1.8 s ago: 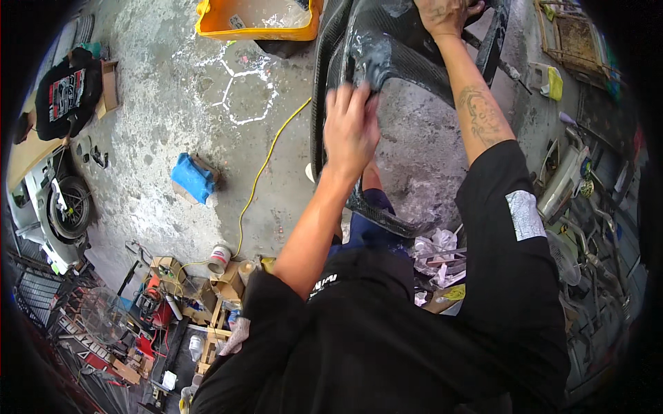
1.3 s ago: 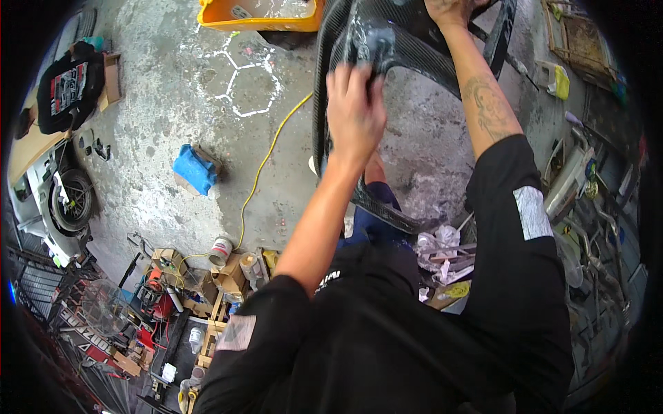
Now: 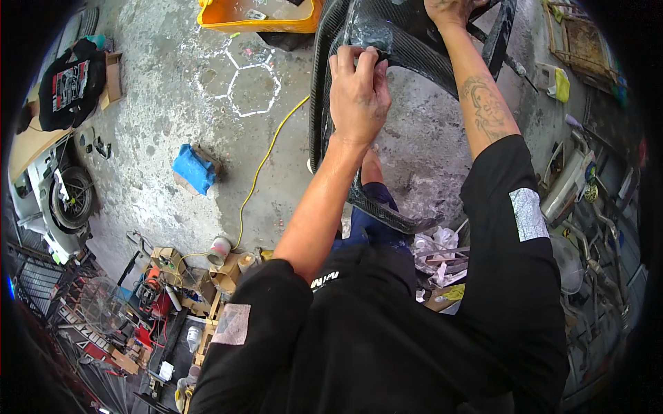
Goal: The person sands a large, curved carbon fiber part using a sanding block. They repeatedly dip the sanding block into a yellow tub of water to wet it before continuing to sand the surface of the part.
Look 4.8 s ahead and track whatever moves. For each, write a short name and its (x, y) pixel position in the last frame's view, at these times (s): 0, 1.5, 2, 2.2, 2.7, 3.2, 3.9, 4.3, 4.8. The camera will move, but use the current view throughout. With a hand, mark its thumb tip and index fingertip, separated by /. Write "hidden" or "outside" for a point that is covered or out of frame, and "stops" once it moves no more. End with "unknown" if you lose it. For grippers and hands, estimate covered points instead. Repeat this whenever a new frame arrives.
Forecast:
small black sanding block: (367, 58) (370, 55) (359, 92) (346, 69) (369, 63) (333, 71) (369, 66) (360, 43) (362, 72)
left hand: (383, 66)/(377, 54) (382, 68)/(382, 54) (372, 104)/(368, 92) (359, 67)/(347, 58) (383, 75)/(382, 61) (348, 68)/(332, 54) (382, 74)/(381, 64) (366, 52)/(361, 39) (377, 84)/(375, 73)

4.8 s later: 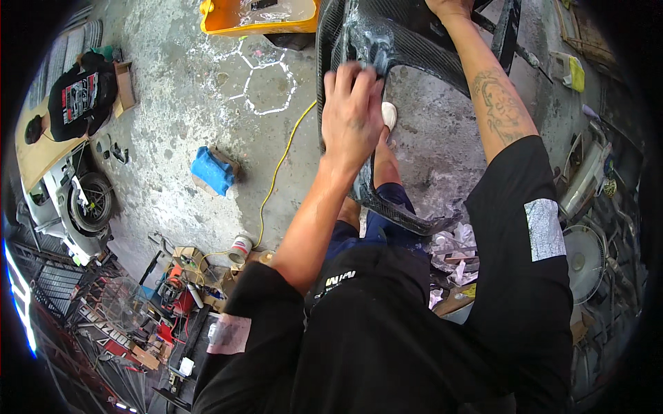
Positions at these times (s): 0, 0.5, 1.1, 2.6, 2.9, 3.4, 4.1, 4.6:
small black sanding block: (363, 72) (365, 83) (365, 77) (367, 67) (366, 54) (364, 84) (360, 35) (283, 116)
left hand: (379, 84)/(375, 72) (379, 91)/(377, 80) (380, 87)/(376, 75) (379, 73)/(377, 62) (381, 64)/(378, 52) (377, 89)/(374, 79) (374, 41)/(363, 33) (347, 92)/(378, 42)

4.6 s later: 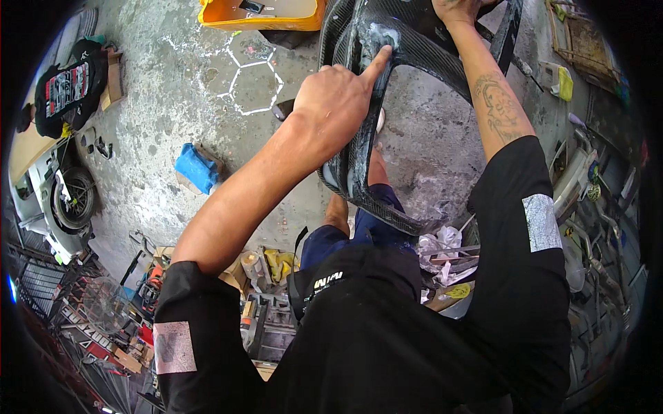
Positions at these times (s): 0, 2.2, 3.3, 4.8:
small black sanding block: (285, 109) (350, 121) (365, 74) (288, 138)
left hand: (351, 89)/(387, 43) (359, 127)/(348, 106) (369, 84)/(357, 76) (296, 142)/(286, 104)

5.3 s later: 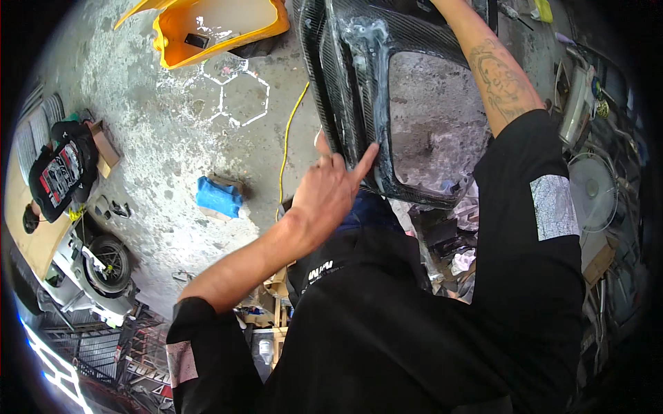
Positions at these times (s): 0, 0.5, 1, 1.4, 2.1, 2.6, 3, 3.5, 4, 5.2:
small black sanding block: (251, 94) (211, 49) (210, 20) (210, 3) (370, 55) (372, 61) (317, 72) (374, 68) (374, 65) hidden
left hand: (338, 182)/(368, 133) (221, 48)/(217, 41) (223, 29)/(222, 30) (222, 3)/(220, 0) (379, 62)/(378, 49) (382, 65)/(378, 53) (333, 70)/(313, 56) (383, 68)/(379, 56) (384, 68)/(379, 56) (367, 154)/(384, 97)

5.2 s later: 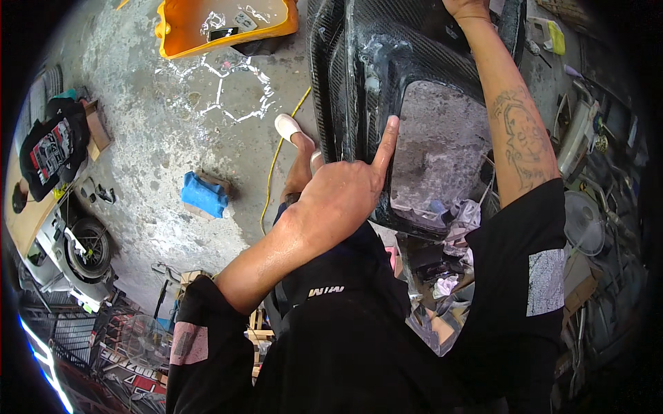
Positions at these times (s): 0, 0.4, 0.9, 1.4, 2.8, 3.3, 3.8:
small black sanding block: hidden hidden hidden (376, 163) (397, 137) (392, 111) (394, 114)
left hand: (363, 185)/(390, 127) (367, 217)/(395, 149) (380, 192)/(388, 102) (382, 177)/(381, 141) (399, 140)/(401, 123) (395, 126)/(397, 109) (400, 133)/(395, 114)

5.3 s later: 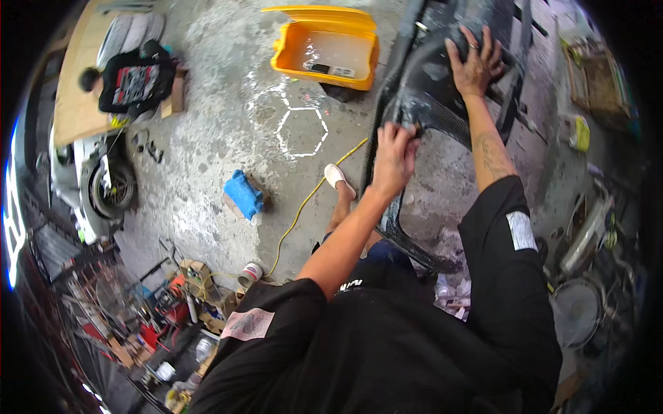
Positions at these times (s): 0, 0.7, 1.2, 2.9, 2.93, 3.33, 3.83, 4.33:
small black sanding block: (412, 131) (413, 143) (412, 145) (414, 144) (413, 134) (411, 120) (413, 151) (421, 122)
left hand: (412, 150)/(413, 136) (411, 157)/(412, 142) (413, 151)/(416, 137) (415, 149)/(417, 136) (415, 145)/(416, 131) (414, 125)/(408, 111) (415, 160)/(412, 144) (422, 134)/(418, 119)

